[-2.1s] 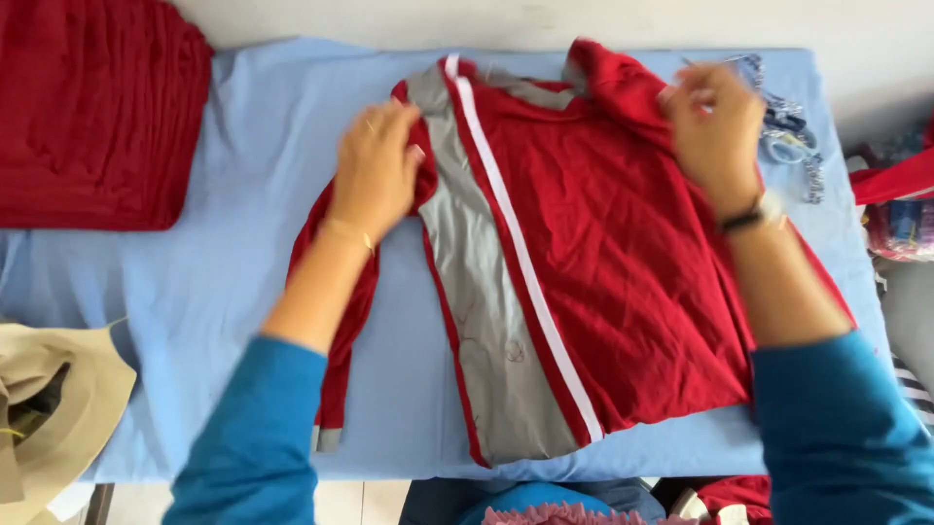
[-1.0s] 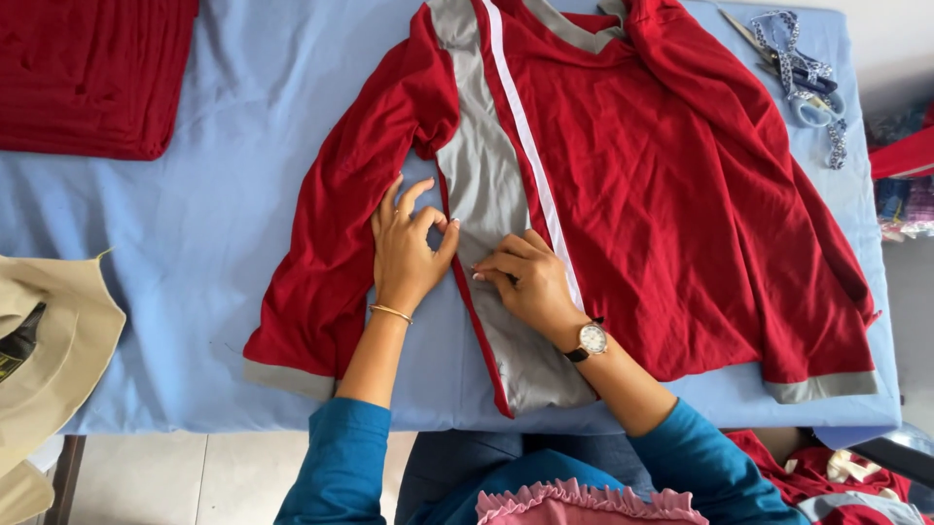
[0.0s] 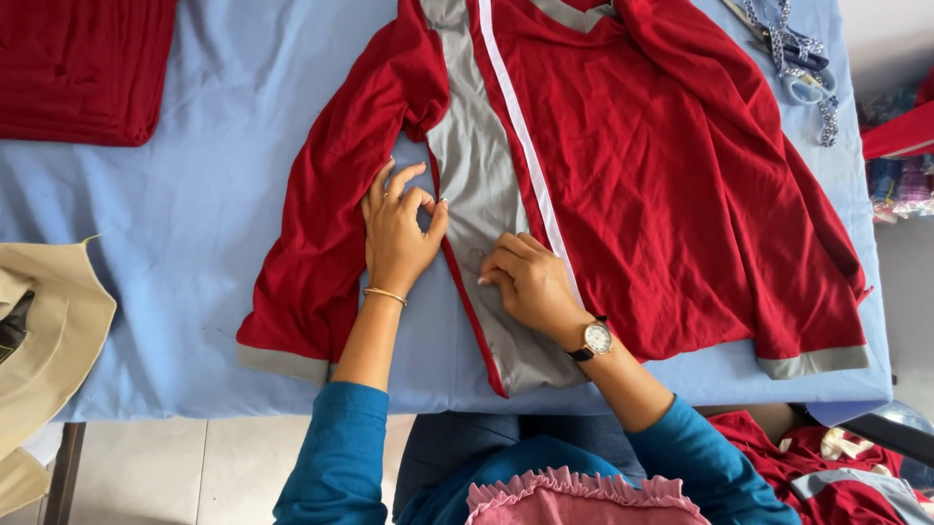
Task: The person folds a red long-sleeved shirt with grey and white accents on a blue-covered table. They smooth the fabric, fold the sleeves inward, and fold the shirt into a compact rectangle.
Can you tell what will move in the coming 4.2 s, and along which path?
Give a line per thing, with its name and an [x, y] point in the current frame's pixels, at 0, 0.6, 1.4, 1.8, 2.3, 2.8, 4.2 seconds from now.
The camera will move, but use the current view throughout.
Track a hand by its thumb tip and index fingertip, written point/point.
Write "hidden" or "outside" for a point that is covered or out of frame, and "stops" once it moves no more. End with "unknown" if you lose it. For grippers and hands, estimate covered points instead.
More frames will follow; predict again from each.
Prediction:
red long-sleeved shirt with grey and white stripes: [595, 182] [595, 182] [595, 182] [593, 194] [593, 193] [601, 196] [582, 203]
left hand: [443, 205]/[428, 215] [443, 203]/[429, 214] [436, 201]/[423, 213] [473, 359]/[471, 364] [474, 368]/[477, 376] [476, 368]/[491, 352] [448, 373]/[452, 375]
right hand: [478, 272]/[486, 277] [474, 246]/[479, 251] [546, 358]/[553, 366] [493, 373]/[481, 330] [524, 351]/[516, 366] [511, 380]/[512, 393] [846, 58]/[850, 47]

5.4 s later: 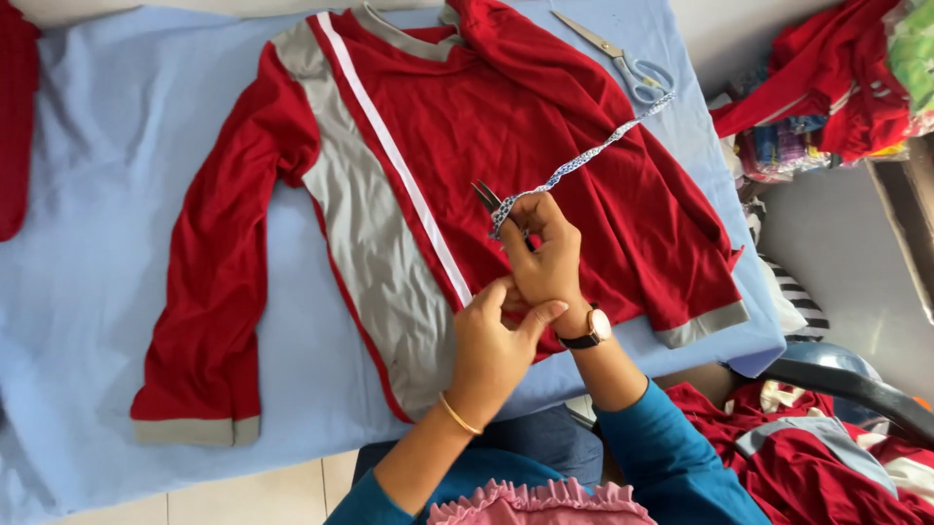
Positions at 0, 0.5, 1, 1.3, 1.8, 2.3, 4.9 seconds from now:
black thread snips with patterned lanyard: [496, 209] [630, 190] [552, 334] [435, 344] [442, 340] [405, 384] outside
left hand: [560, 311]/[525, 288] [252, 440]/[246, 433] unknown
right hand: [505, 221]/[511, 213] [653, 206]/[648, 194] [535, 312]/[527, 307] [418, 343]/[411, 347] [427, 340]/[421, 341] [414, 394]/[420, 375] outside

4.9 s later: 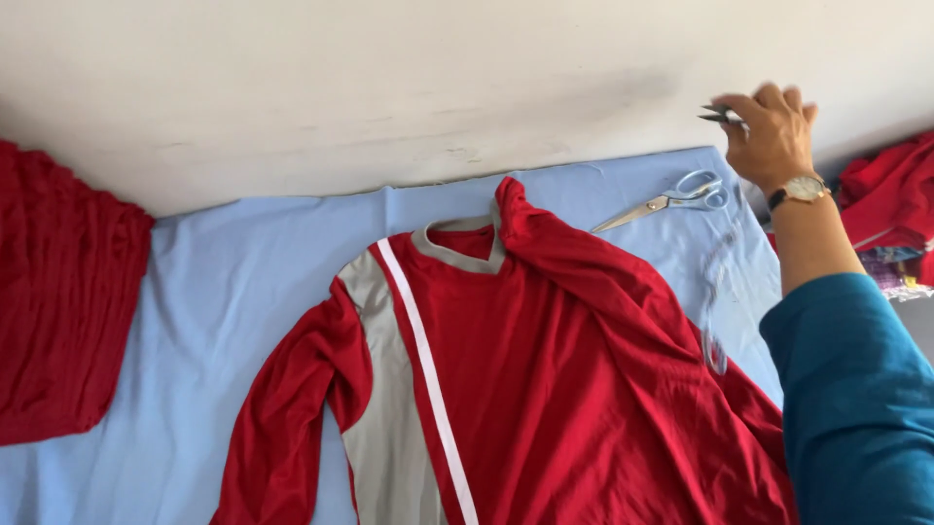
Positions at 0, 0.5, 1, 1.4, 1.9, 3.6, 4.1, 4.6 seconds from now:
red long-sleeved shirt with grey and white stripes: [511, 416] [511, 416] [511, 416] [503, 458] [556, 489] hidden hidden [650, 213]
black thread snips with patterned lanyard: [725, 117] [668, 209] [692, 217] [702, 149] stops
large scissors with light blue handles: [665, 201] [665, 201] [670, 212] [678, 153] stops
right hand: [728, 129]/[713, 110] [647, 222]/[646, 185] [665, 214]/[672, 192] [575, 226]/[594, 191] [705, 355]/[694, 354] unknown

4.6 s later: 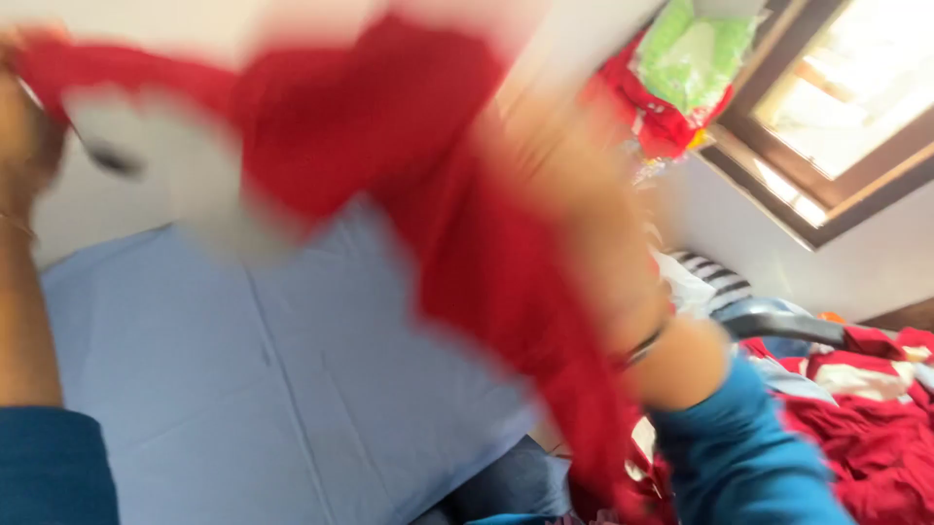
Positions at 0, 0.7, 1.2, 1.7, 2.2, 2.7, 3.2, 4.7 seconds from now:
red long-sleeved shirt with grey and white stripes: [430, 190] [425, 354] [411, 351] [435, 364] [416, 376] [410, 372] [410, 373] [396, 366]
left hand: [87, 85]/[81, 65] [188, 489]/[145, 507] outside outside [131, 360]/[127, 378] [130, 361]/[114, 386] [220, 411]/[183, 390] [218, 415]/[181, 392]
right hand: [417, 199]/[352, 153] [557, 337]/[558, 318] [649, 289]/[671, 306] [655, 278]/[670, 264] [526, 178]/[544, 175] [532, 170]/[531, 157] [538, 218]/[556, 207] [522, 169]/[527, 173]

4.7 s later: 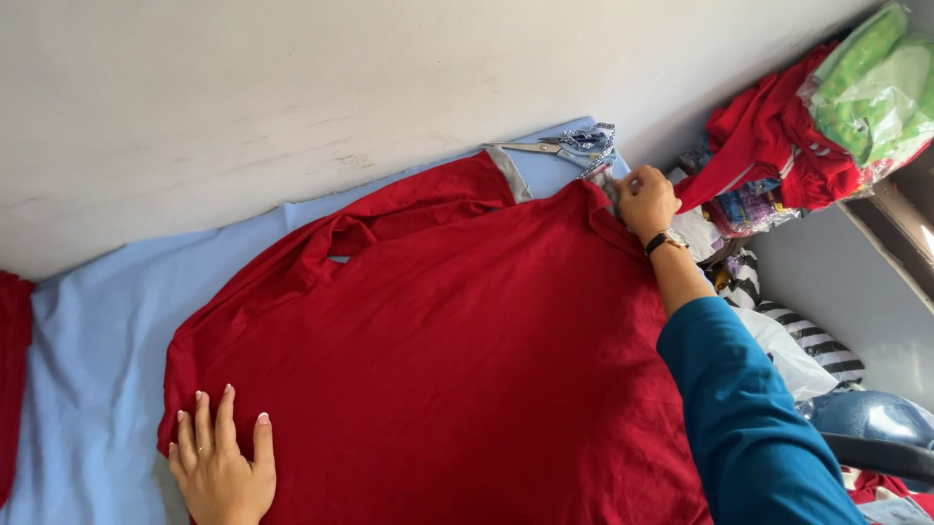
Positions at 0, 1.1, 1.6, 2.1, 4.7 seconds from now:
red long-sleeved shirt with grey and white stripes: [445, 379] [461, 342] [461, 342] [457, 346] [441, 293]
left hand: [262, 421]/[227, 388] [302, 491]/[300, 479] unknown
right hand: [620, 180]/[625, 185] [652, 334]/[671, 295] [702, 411]/[719, 376] [749, 373]/[727, 359] [692, 250]/[692, 253]

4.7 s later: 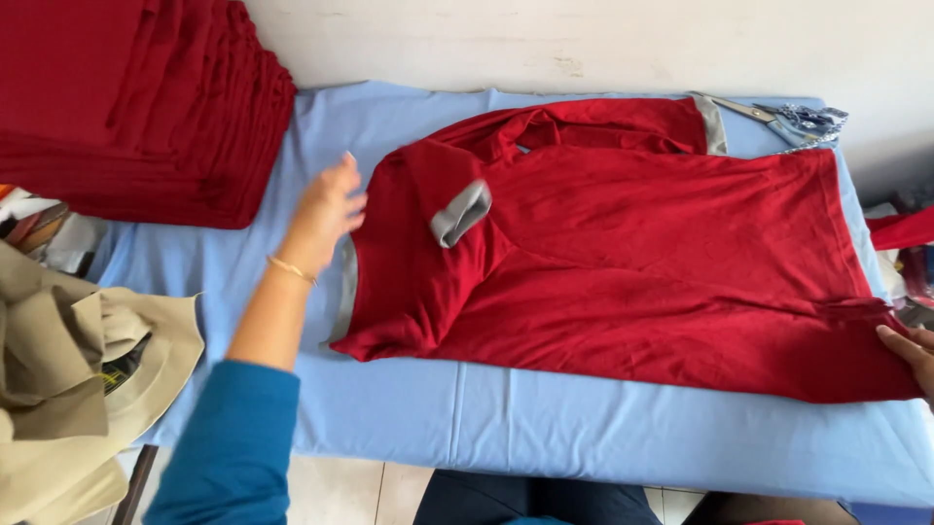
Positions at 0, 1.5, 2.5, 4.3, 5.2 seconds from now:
red long-sleeved shirt with grey and white stripes: [598, 255] [593, 269] [605, 288] [618, 289] [589, 282]
left hand: [346, 158]/[361, 170] [341, 353]/[343, 363] [319, 386]/[306, 379] [409, 362]/[377, 330] [404, 358]/[365, 333]
right hand: [877, 326]/[872, 330] [872, 351]/[899, 371] [888, 402]/[906, 416] [900, 377]/[923, 399] [814, 377]/[866, 336]

